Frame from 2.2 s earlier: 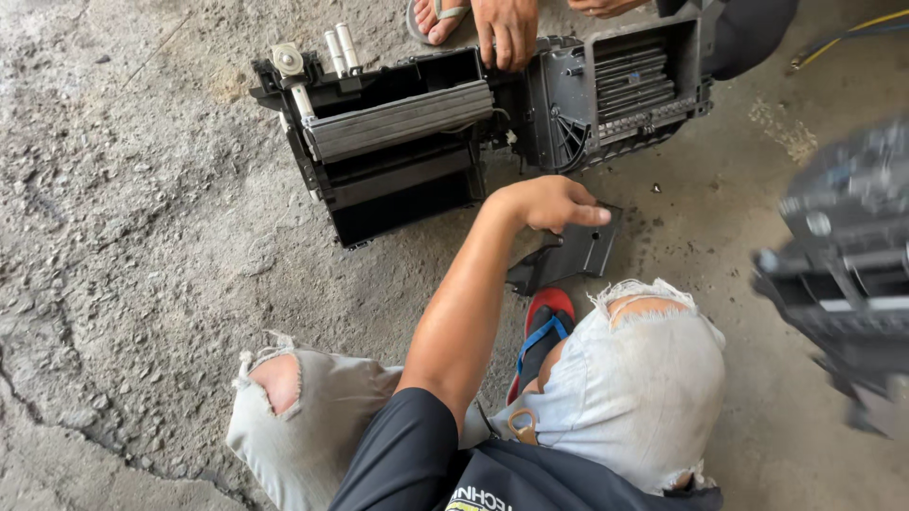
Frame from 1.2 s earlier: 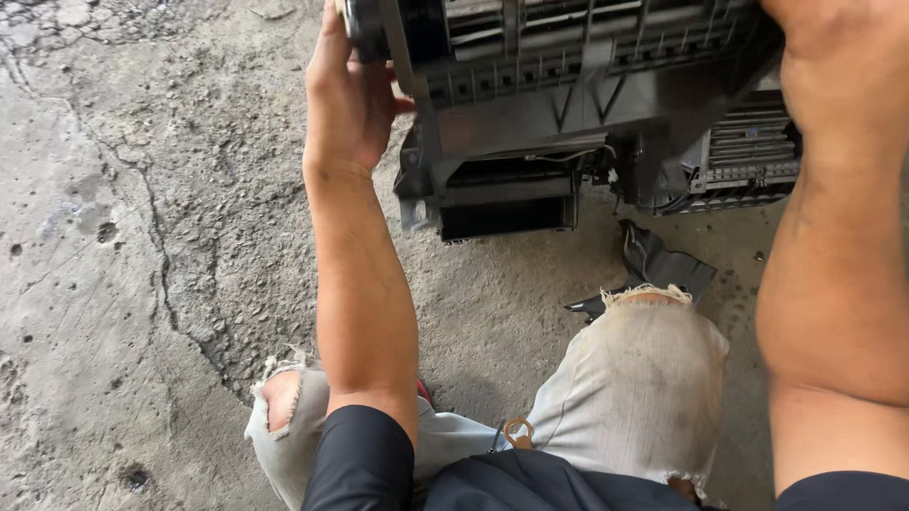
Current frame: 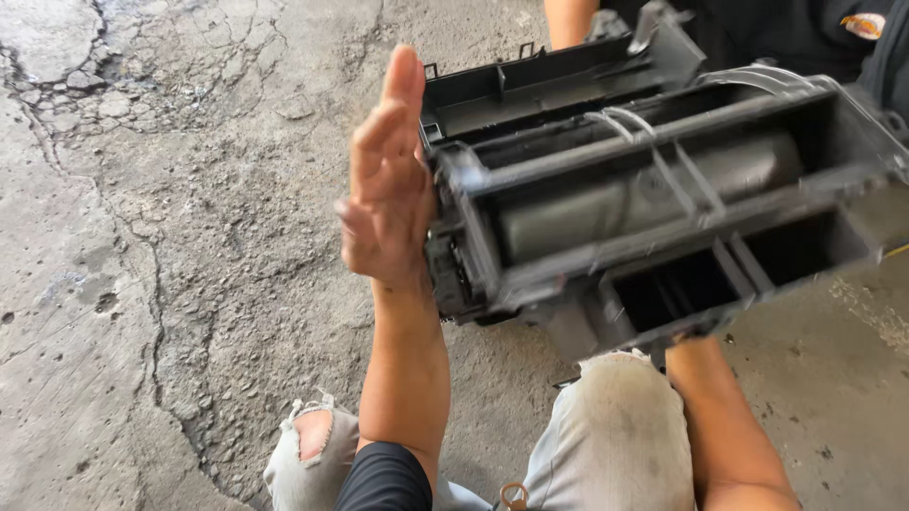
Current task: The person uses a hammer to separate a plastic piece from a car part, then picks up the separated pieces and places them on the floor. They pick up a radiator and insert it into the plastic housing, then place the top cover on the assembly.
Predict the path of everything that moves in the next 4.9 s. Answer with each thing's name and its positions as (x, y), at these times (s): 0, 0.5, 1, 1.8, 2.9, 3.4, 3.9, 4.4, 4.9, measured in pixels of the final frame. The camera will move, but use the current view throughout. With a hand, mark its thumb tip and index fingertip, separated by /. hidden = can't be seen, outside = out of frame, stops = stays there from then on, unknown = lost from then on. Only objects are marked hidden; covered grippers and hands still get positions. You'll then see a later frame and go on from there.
black plastic top cover: (653, 199) (652, 108) (516, 138) (579, 196) (611, 218) (578, 229) (569, 249) (572, 252) (565, 219)
black plastic HVAC housing with radiator: (734, 238) (734, 238) (734, 238) (734, 238) (734, 238) (734, 238) (734, 238) (734, 238) (712, 232)
left hand: (350, 212)/(409, 121) (431, 236)/(446, 112) (377, 215)/(405, 157) (484, 214)/(435, 149) (608, 242)/(570, 211) (568, 240)/(532, 228) (501, 242)/(457, 227) (529, 238)/(463, 228) (500, 179)/(480, 197)
right hand: (655, 235)/(653, 208) (748, 100)/(761, 45) unknown

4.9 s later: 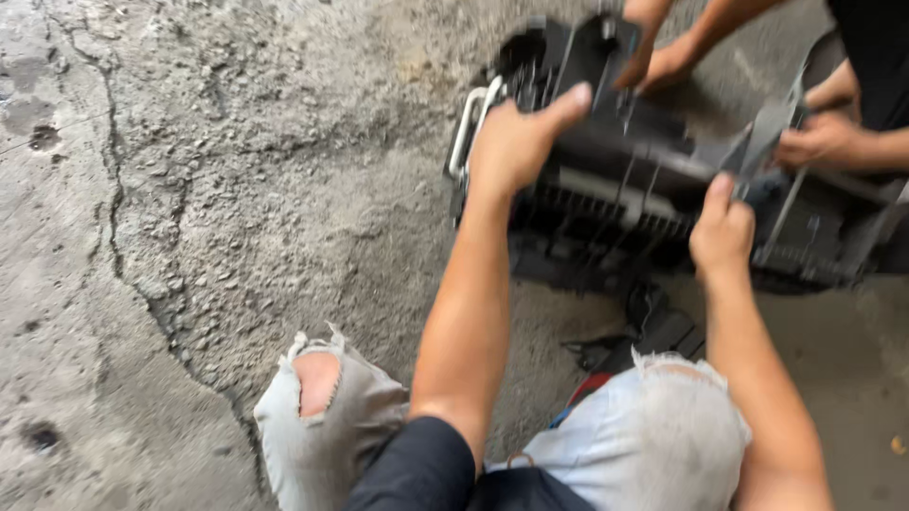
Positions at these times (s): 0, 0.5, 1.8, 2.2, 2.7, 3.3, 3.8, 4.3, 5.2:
black plastic top cover: (625, 168) (587, 151) (641, 55) (652, 47) (635, 44) (645, 52) (625, 62) (624, 71) (644, 78)
black plastic HVAC housing with radiator: (788, 227) (761, 223) (707, 216) stops
left hand: (579, 103)/(535, 115) (439, 168)/(460, 156) (553, 137)/(507, 137) (561, 121)/(520, 123) (553, 113)/(521, 114) (540, 122)/(517, 125) (538, 127)/(515, 129) (534, 136)/(511, 138) (529, 144)/(506, 143)
right hand: (718, 177)/(702, 214) (709, 167)/(692, 205) outside (680, 5)/(679, 8) outside outside outside outside outside

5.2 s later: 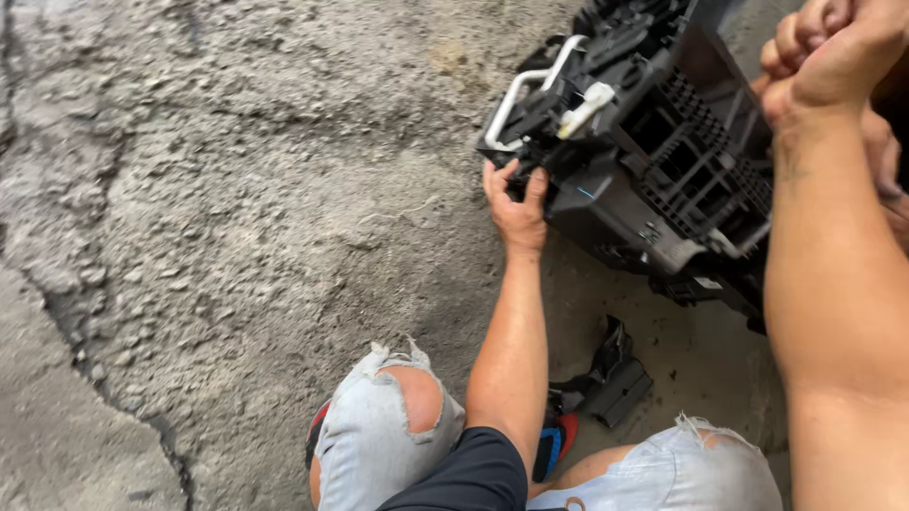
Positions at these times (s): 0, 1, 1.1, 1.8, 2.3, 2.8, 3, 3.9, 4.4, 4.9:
black plastic top cover: (670, 145) (574, 150) (566, 142) (541, 203) (536, 203) (567, 218) (542, 212) (529, 189) (512, 175) (534, 185)
black plastic air duct: (608, 380) (608, 380) (608, 380) (608, 380) (608, 380) (608, 380) (608, 380) (608, 380) (556, 370) outside
left hand: (543, 175)/(514, 164) (471, 153)/(458, 136) (454, 159)/(449, 135) (516, 144)/(472, 101) (537, 155)/(488, 122) (553, 139)/(512, 55) (580, 96)/(546, 34) (559, 63)/(541, 20) (519, 84)/(508, 23) (559, 117)/(545, 41)

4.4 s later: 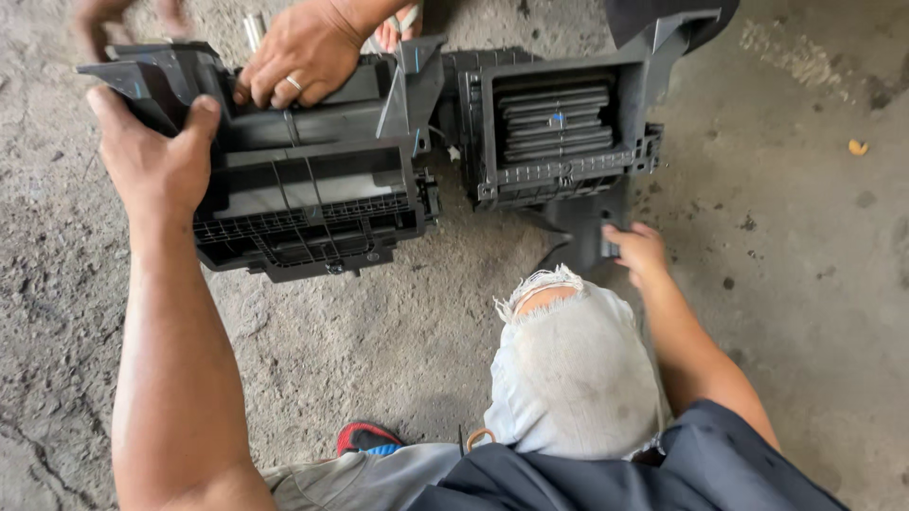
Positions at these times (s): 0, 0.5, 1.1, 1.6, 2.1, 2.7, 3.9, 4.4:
black plastic top cover: (298, 168) (311, 160) (328, 149) (326, 155) (330, 158) (324, 173) (308, 258) (314, 259)
black plastic HVAC housing with radiator: (472, 128) (472, 128) (472, 128) (468, 144) (461, 138) (452, 120) (439, 99) (439, 104)
black plastic air duct: (582, 230) (869, 156) (578, 32) outside (675, 31) (656, 112) (641, 204) (645, 191)
left hand: (199, 119)/(136, 97) (233, 112)/(182, 66) (207, 63)/(208, 63) (160, 32)/(169, 33) (171, 27)/(198, 55) (145, 55)/(176, 124) (98, 269)/(133, 226) (110, 279)/(138, 232)
right hand: (609, 226)/(627, 223) outside outside outside outside/(607, 14) outside/(583, 18) (567, 126)/(574, 155) (554, 101)/(564, 150)

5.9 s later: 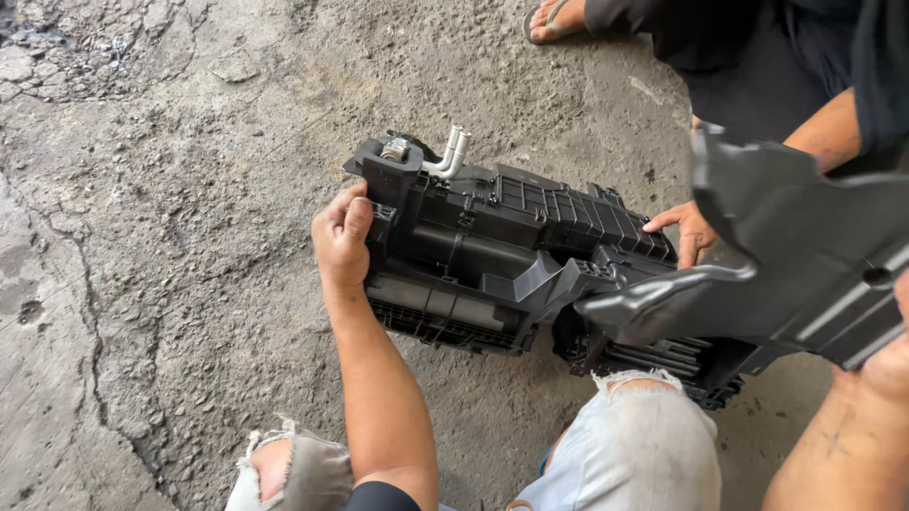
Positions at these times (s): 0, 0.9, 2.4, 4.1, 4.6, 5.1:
black plastic top cover: (452, 277) (443, 272) (439, 283) (433, 291) (408, 295) (402, 288)
black plastic HVAC housing with radiator: (582, 234) (487, 197) (598, 255) (568, 228) (575, 233) (588, 237)
black plastic air duct: (781, 255) (532, 269) (745, 185) hidden hidden (732, 273)
left hand: (363, 202)/(365, 185) (414, 181)/(405, 198) (352, 234)/(358, 222) (280, 230)/(335, 225) (234, 246)/(293, 261) (211, 223)/(278, 243)
right hand: (843, 285)/(858, 225) (550, 256)/(575, 194) (898, 148)/(904, 139) unknown

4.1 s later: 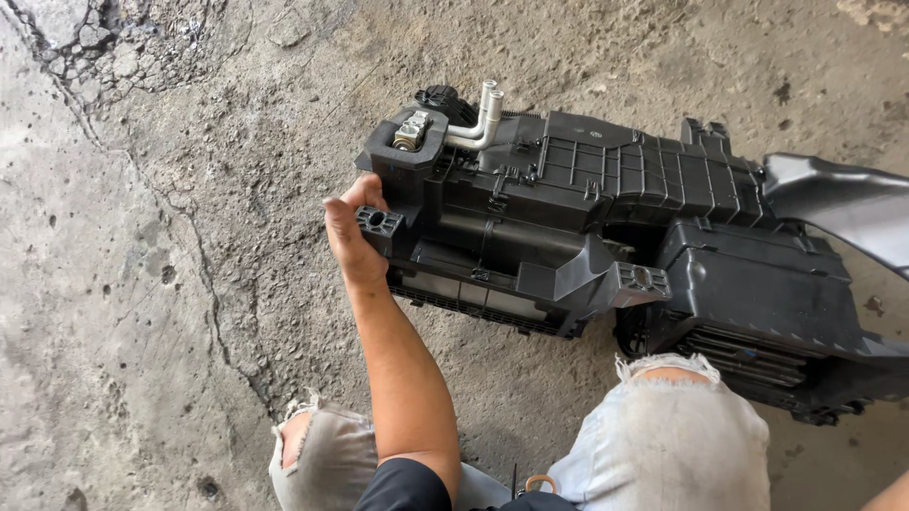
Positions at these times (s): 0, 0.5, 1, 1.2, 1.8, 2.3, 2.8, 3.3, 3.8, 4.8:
black plastic top cover: (483, 258) (460, 261) (454, 254) (460, 248) (507, 185) (534, 181) (515, 183) (509, 175) (506, 178) (501, 180)
black plastic HVAC housing with radiator: (625, 196) (642, 196) (657, 203) (660, 200) (667, 227) stops
black plastic air duct: hidden hidden (892, 234) outside outside outside (836, 344) hidden hidden hidden
left hand: (322, 207)/(382, 193) (284, 225)/(346, 232) (262, 205)/(329, 215) (263, 178)/(330, 185) (399, 46)/(424, 94) (425, 37)/(447, 73) (425, 51)/(441, 76) (435, 81)/(415, 75) (432, 83)/(406, 54) (457, 121)/(463, 49)

